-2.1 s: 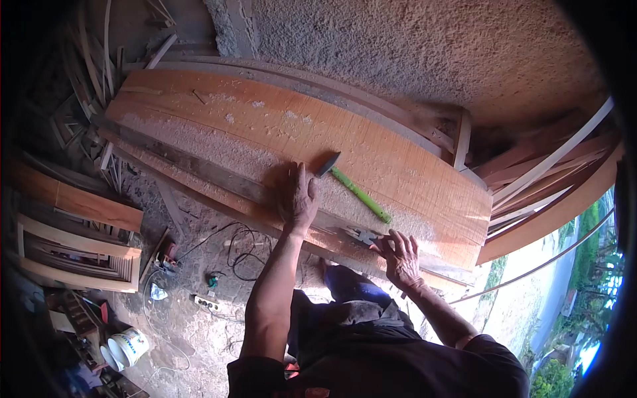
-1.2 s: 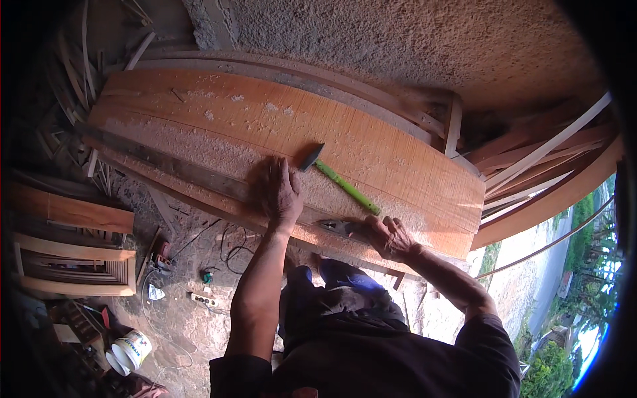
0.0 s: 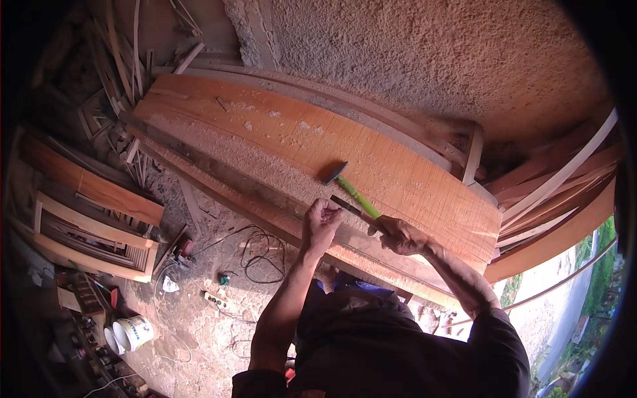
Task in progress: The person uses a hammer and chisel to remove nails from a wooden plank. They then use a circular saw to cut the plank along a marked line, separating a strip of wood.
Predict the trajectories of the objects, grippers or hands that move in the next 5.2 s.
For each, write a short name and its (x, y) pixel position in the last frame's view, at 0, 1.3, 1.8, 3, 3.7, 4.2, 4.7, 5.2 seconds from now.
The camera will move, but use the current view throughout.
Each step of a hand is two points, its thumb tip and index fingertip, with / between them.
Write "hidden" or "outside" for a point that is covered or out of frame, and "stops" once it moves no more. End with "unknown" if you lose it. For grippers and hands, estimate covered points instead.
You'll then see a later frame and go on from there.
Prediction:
green-handled hammer: (352, 192) (352, 192) (344, 186) (303, 190) (232, 173) (228, 173) (228, 171) (219, 171)
pliers: (354, 211) (387, 183) (380, 181) stops
left hand: (341, 211)/(336, 210) (244, 190)/(245, 189) (245, 183)/(244, 183) (234, 181)/(232, 179) (234, 179)/(232, 178) (234, 180)/(233, 180) (247, 188)/(226, 202) (257, 188)/(232, 200)
right hand: (386, 240)/(365, 222) (408, 209)/(402, 188) (361, 210)/(360, 189) (317, 206)/(317, 194) (271, 193)/(251, 173) (266, 194)/(249, 172) (266, 195)/(248, 172) (263, 193)/(241, 171)

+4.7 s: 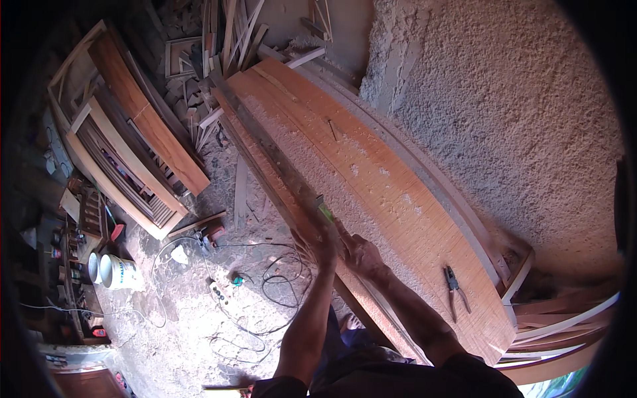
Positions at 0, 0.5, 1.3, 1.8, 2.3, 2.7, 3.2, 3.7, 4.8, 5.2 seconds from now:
green-handled hammer: (327, 213) (324, 212) (325, 210) (324, 217) (454, 258) (440, 276) (448, 285) (431, 272) (485, 371) hidden
left hand: (323, 226)/(294, 227) (334, 231)/(303, 229) (335, 230)/(303, 227) (332, 231)/(301, 228) (327, 229)/(301, 224) (335, 230)/(302, 224) (332, 151)/(325, 143) (320, 130)/(314, 133) (290, 218)/(290, 216) (294, 220)/(289, 216)
right hand: (345, 247)/(340, 219) (346, 246)/(338, 217) (347, 243)/(340, 216) (343, 245)/(336, 219) (445, 284)/(452, 280) (441, 295)/(451, 282) (447, 297)/(452, 285) (435, 296)/(442, 285) (481, 363)/(484, 362) (486, 348)/(489, 347)

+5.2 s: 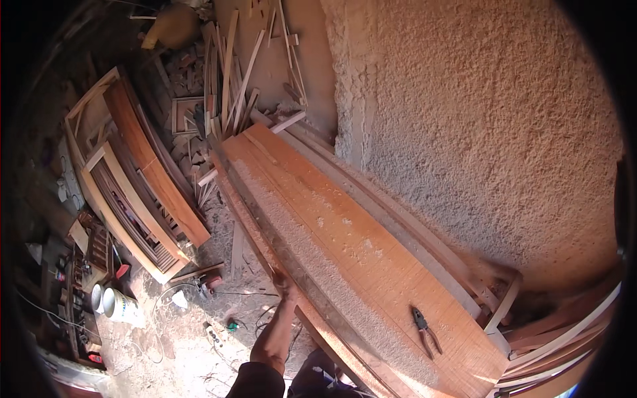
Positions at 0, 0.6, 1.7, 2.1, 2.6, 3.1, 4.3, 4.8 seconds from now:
green-handled hammer: hidden hidden (384, 282) (372, 275) (333, 248) (308, 224) stops
pencil: hidden hidden (252, 173) (257, 160) (258, 165) (257, 163) (254, 155) hidden
left hand: (276, 268)/(273, 266) (279, 271)/(277, 269) (249, 181)/(248, 177) (256, 167)/(254, 165) (257, 172)/(253, 162) (256, 171)/(253, 161) (253, 165)/(254, 161) (241, 141)/(241, 142)
right hand: (480, 380)/(485, 379) (481, 377)/(485, 376) (384, 303)/(389, 287) (367, 286)/(375, 273) (333, 261)/(339, 249) (299, 222)/(301, 216) (251, 174)/(256, 181) (250, 175)/(255, 181)

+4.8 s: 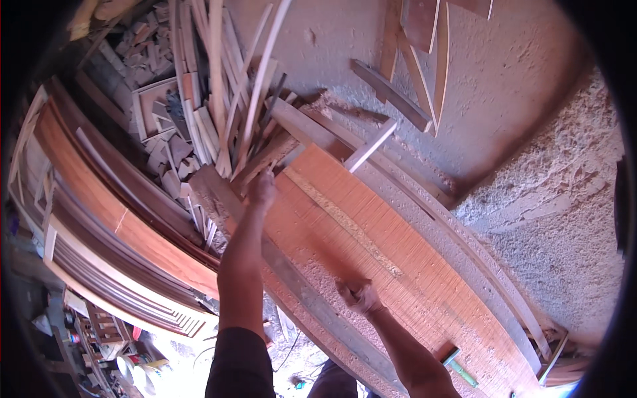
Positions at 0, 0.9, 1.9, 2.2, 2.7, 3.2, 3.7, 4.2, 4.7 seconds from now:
green-handled hammer: (459, 368) (459, 368) (450, 353) outside (303, 393) (286, 372) stops
circular saw: (256, 350) (256, 350) (256, 350) (256, 350) (256, 350) (259, 353) (251, 360) outside outside
left hand: (273, 174)/(271, 174) (272, 176)/(270, 163) outside outside outside outside outside outside outside
right hand: (337, 284)/(348, 292) (333, 288)/(344, 297) (456, 363)/(457, 356) outside (313, 397)/(314, 392) (281, 364)/(278, 360) (260, 368)/(258, 364) outside outside

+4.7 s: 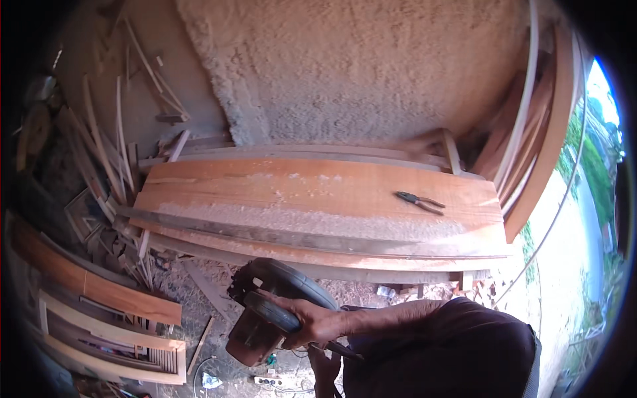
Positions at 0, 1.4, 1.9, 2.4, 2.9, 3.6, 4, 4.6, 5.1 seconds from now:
pliers: (418, 201) (394, 201) (381, 287) (391, 388) (397, 377) stops
circular saw: (274, 310) (556, 254) (543, 245) (507, 239) (493, 195) (471, 214) (473, 217) (473, 217) (465, 221)
left hand: (338, 350)/(323, 337) (414, 201)/(394, 191) (412, 295)/(389, 291) (405, 384)/(396, 392) (397, 345)/(375, 348) (472, 213)/(454, 204) stops
right hand: (286, 344)/(256, 290) (557, 277)/(551, 269) (551, 268)/(541, 256) (510, 252)/(503, 226) (489, 229)/(476, 213) (479, 263)/(471, 251) (507, 237)/(505, 253) (503, 249)/(504, 246) (502, 251)/(500, 248)

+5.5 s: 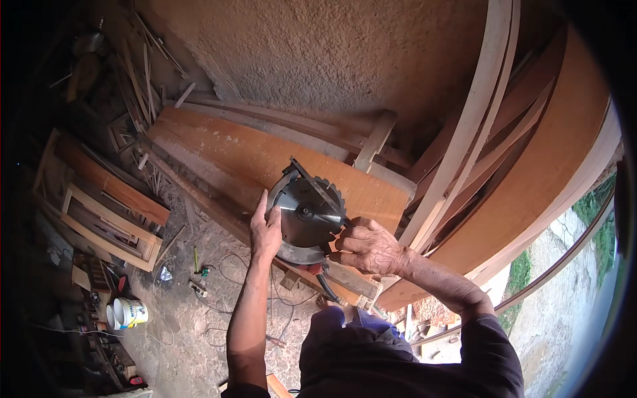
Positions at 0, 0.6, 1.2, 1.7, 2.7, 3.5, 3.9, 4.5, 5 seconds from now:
circular saw: (307, 216) (306, 216) (306, 216) (303, 215) (308, 214) (318, 210) (352, 213) (406, 276) (396, 276)
left hand: (277, 207)/(265, 190) (276, 209)/(264, 193) (276, 207)/(264, 192) (272, 207)/(264, 192) (275, 206)/(265, 191) (289, 202)/(281, 189) (293, 182)/(291, 164) (277, 232)/(259, 228) (278, 232)/(259, 228)
right hand: (351, 261)/(336, 254) (344, 262)/(330, 258) (343, 259)/(328, 255) (317, 268)/(324, 273) (333, 262)/(327, 274) (299, 257)/(290, 236) (359, 245)/(356, 208) (417, 302)/(420, 283) (406, 304)/(404, 285)

